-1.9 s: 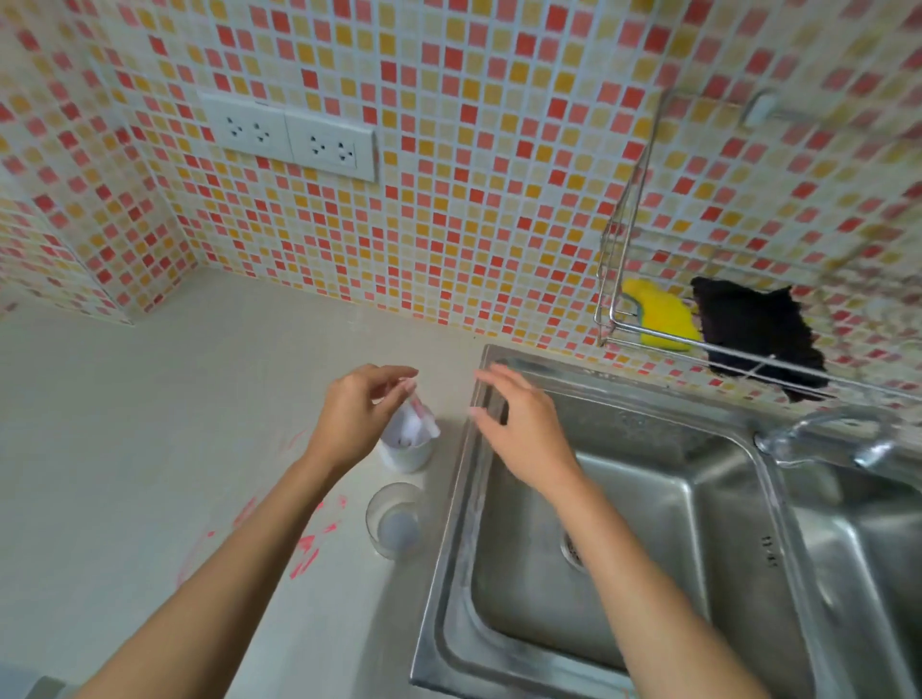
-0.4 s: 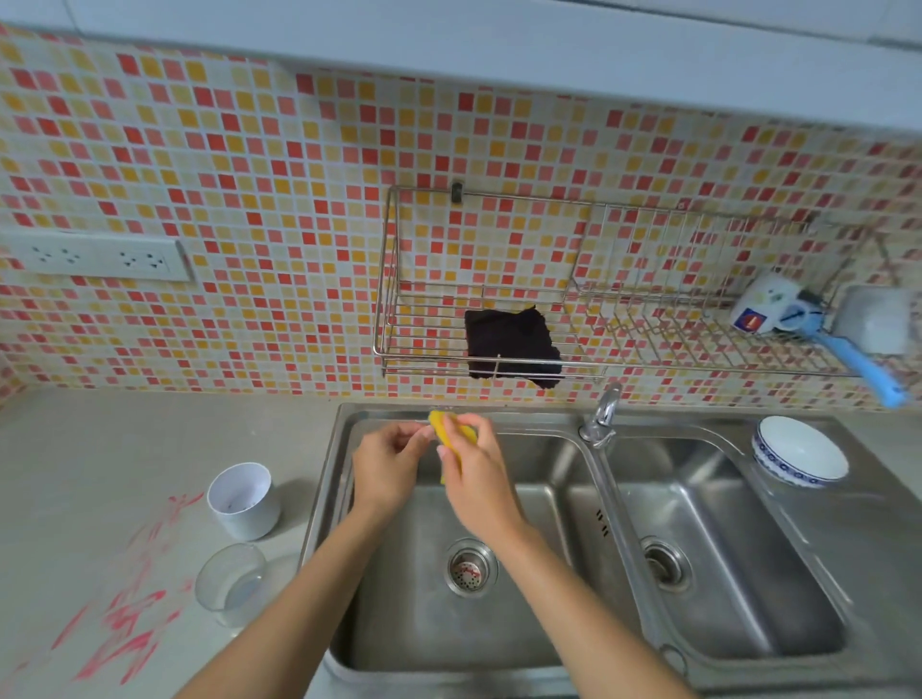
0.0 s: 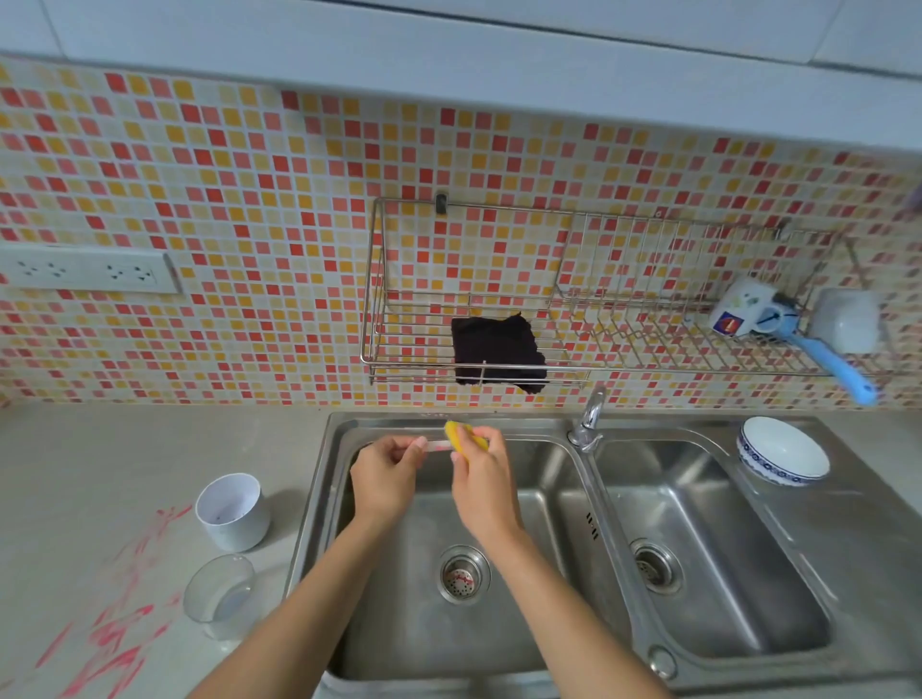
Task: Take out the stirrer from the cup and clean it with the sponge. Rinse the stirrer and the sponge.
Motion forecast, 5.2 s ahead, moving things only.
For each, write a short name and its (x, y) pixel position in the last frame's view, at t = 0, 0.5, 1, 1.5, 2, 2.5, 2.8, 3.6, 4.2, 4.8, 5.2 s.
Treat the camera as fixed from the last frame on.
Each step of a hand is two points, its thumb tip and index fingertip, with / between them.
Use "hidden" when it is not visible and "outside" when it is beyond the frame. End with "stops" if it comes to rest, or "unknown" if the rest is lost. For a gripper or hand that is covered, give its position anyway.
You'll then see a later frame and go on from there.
small white stirrer stick: (436, 445) (441, 452) (453, 458) (440, 444) (462, 467) (482, 457) (502, 466) (565, 457) (586, 448) (582, 461) (530, 479)
yellow and green sponge: (462, 435) (455, 456) (463, 456) (458, 452) (480, 467) (497, 445) (519, 455) (592, 456) (589, 467) (596, 503) (571, 503)
left hand: (421, 436)/(424, 447) (440, 442)/(443, 466) (448, 460)/(446, 455) (435, 435)/(439, 451) (448, 451)/(453, 476) (473, 457)/(469, 462) (486, 456)/(489, 471) (558, 449)/(551, 451) (591, 444)/(583, 446) (575, 450)/(571, 443) (524, 470)/(521, 462)
right hand: (455, 452)/(451, 423) (455, 474)/(448, 445) (471, 461)/(457, 437) (464, 467)/(455, 432) (479, 480)/(471, 456) (506, 460)/(496, 435) (526, 476)/(519, 450) (592, 462)/(609, 432) (585, 461)/(605, 426) (603, 492)/(590, 482) (563, 487)/(558, 470)

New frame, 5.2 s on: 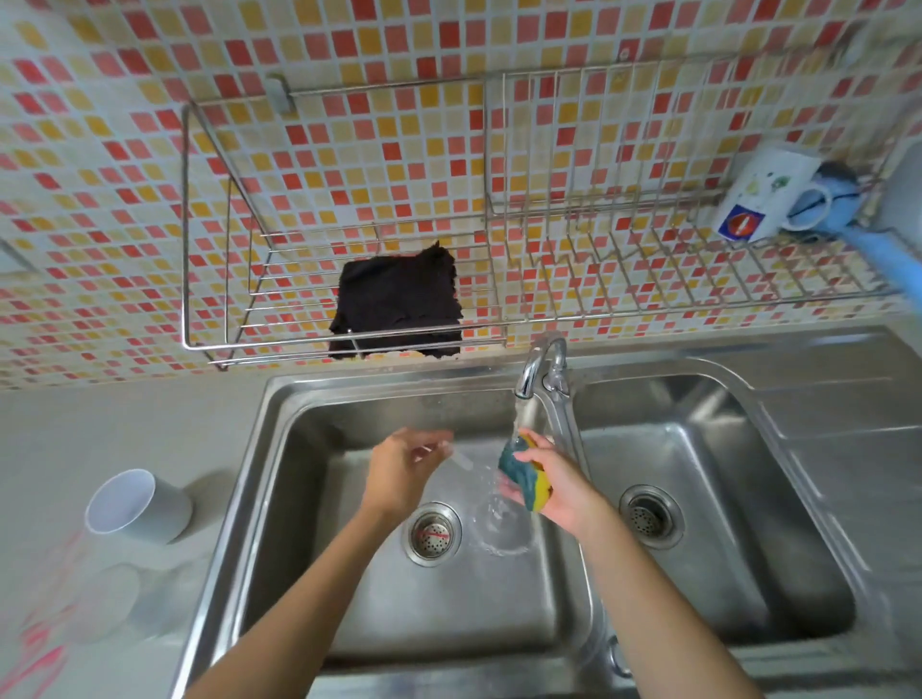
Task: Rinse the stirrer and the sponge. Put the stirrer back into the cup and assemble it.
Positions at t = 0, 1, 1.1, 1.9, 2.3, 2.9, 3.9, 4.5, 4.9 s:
small white stirrer stick: (458, 458) (407, 514) (407, 512) (360, 549) (282, 504) (119, 495) (112, 501) (113, 504) (139, 476)
yellow and green sponge: (524, 473) (542, 425) (544, 422) (510, 508) (348, 339) (270, 297) (293, 303) stops
white plastic cup: (138, 507) (138, 507) (138, 507) (138, 507) (138, 507) (138, 507) (150, 503) (152, 504) (149, 488)
left hand: (449, 449)/(449, 437) (399, 508)/(397, 501) (398, 508)/(396, 501) (360, 545)/(355, 540) (263, 503)/(266, 498) (91, 491)/(101, 483) (96, 492)/(110, 484) (102, 491)/(117, 482) (47, 545)/(69, 487)
right hand: (512, 457)/(511, 434) (537, 399)/(534, 397) (539, 392)/(538, 382) (502, 516)/(505, 517) (319, 331)/(341, 301) (248, 298)/(264, 314) (123, 552)/(139, 487) (122, 552)/(153, 485) (129, 533)/(168, 472)

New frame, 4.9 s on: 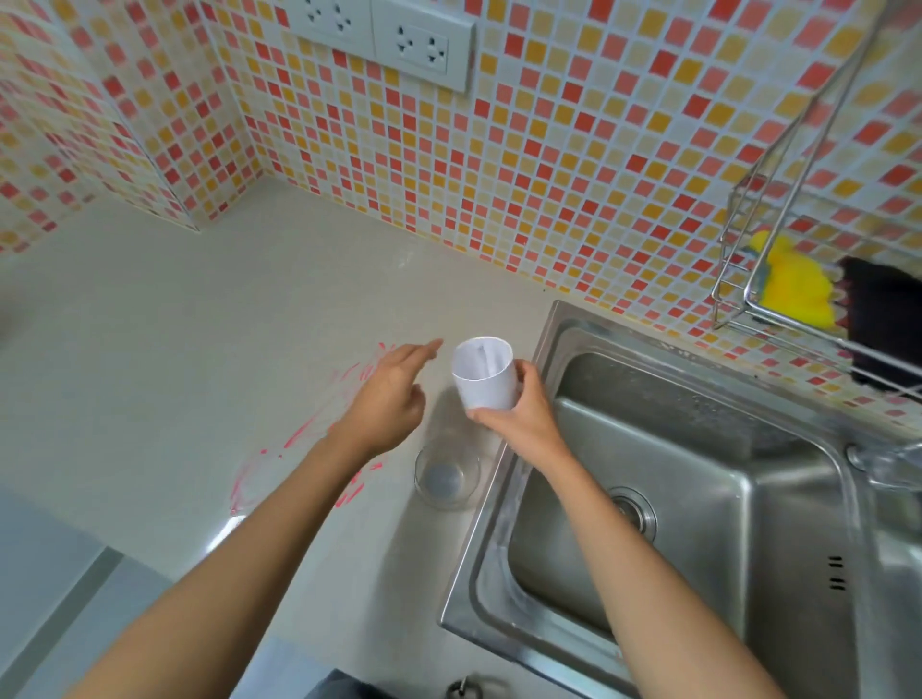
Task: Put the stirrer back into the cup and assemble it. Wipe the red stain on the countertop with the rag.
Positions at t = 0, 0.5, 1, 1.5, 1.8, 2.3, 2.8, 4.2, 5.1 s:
small white stirrer stick: (484, 360) (477, 452) hidden hidden hidden hidden hidden hidden hidden
white plastic cup: (484, 375) (522, 460) (439, 462) (449, 457) (449, 458) (469, 478) (469, 478) (469, 478) (413, 394)
clear plastic cup: (448, 473) (452, 464) (418, 471) (419, 480) (419, 480) (452, 503) hidden hidden (408, 435)
black rag: (883, 324) (883, 324) (883, 324) (883, 324) (883, 324) (883, 324) (883, 324) (884, 407) (454, 545)
left hand: (409, 389)/(434, 343) (457, 503)/(440, 431) (455, 508)/(424, 417) (456, 505)/(457, 437) (458, 509)/(455, 439) (426, 424)/(396, 350) (866, 409)/(908, 297) (518, 526)/(483, 400) (439, 442)/(415, 364)
right hand: (468, 412)/(503, 368) (534, 502)/(531, 423) (445, 486)/(429, 403) (424, 496)/(463, 415) (423, 496)/(466, 412) (556, 466)/(617, 410) outside outside (428, 530)/(448, 503)

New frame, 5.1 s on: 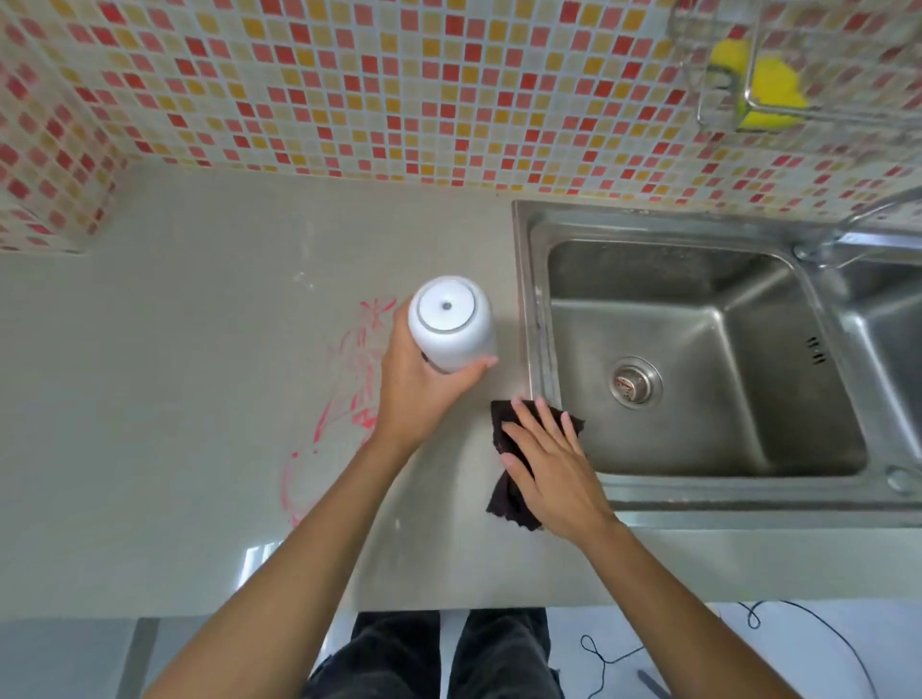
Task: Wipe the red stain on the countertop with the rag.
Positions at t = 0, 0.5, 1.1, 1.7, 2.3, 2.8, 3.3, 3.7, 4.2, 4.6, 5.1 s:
white plastic cup: (451, 323) (185, 319) (120, 316) (121, 295) (123, 292) (100, 273) (91, 277) (148, 275) (152, 256) (147, 293) (173, 269)
clear plastic cup: (464, 365) (239, 343) (179, 343) (178, 323) (185, 320) (160, 303) (157, 305) (206, 307) (206, 286) (206, 320) (229, 306)
black rag: (524, 458) (385, 402) (335, 446) (316, 418) (320, 297) (312, 500) (288, 422) (429, 243) (375, 474) (341, 266) (459, 301)
left hand: (493, 361)/(433, 296) (254, 342)/(168, 299) (190, 332)/(98, 301) (190, 310)/(94, 277) (194, 308)/(101, 274) (170, 292)/(74, 257) (163, 294)/(65, 261) (215, 299)/(132, 254) (217, 280)/(128, 230) (213, 319)/(131, 270) (236, 296)/(166, 252)
right hand: (503, 453)/(503, 425) (334, 413)/(342, 371) (285, 457)/(289, 412) (267, 432)/(268, 389) (284, 302)/(279, 274) (267, 553)/(241, 508) (248, 447)/(235, 410) (396, 235)/(402, 215) (330, 494)/(323, 452) (300, 258)/(311, 232) (422, 292)/(436, 267)

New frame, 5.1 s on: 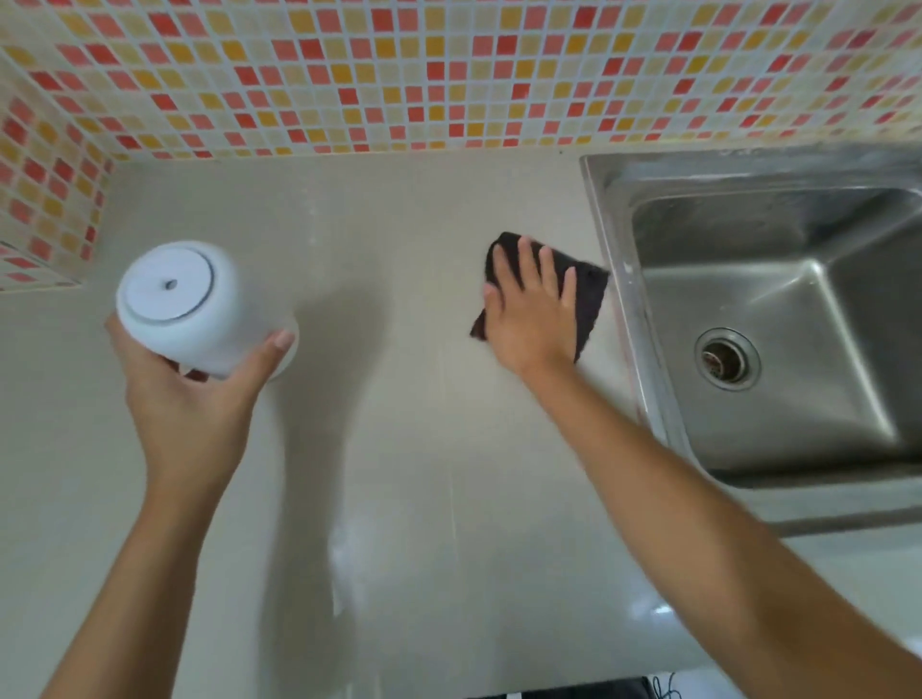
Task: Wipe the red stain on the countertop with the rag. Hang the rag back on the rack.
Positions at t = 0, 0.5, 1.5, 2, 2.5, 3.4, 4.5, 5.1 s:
white plastic cup: (194, 307) (295, 274) (228, 296) (158, 308) (290, 327) (460, 310) stops
clear plastic cup: (275, 347) (350, 319) (299, 339) (250, 344) (335, 375) (456, 342) stops
black rag: (542, 294) (562, 420) (474, 261) (387, 452) (551, 350) (596, 456) outside outside
left hand: (282, 332)/(181, 283) (370, 302)/(288, 257) (311, 321)/(217, 282) (244, 326)/(115, 289) (357, 349)/(253, 302) (482, 414)/(465, 417) outside outside
right hand: (492, 287)/(502, 252) (517, 418)/(514, 374) (428, 257)/(431, 226) (342, 479)/(321, 440) (510, 354)/(507, 317) (647, 402)/(659, 379) outside outside

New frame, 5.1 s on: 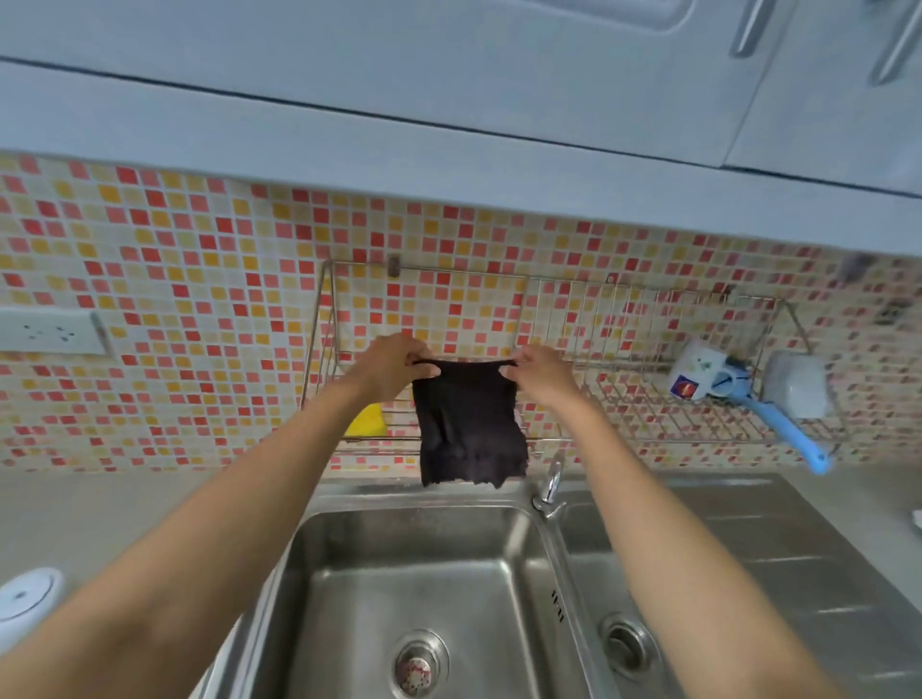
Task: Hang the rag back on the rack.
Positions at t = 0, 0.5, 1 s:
left hand: (437, 365)/(426, 373) (425, 378)/(413, 371) (385, 412)/(358, 380)
right hand: (503, 366)/(509, 369) (474, 375)/(476, 364) (437, 415)/(438, 401)

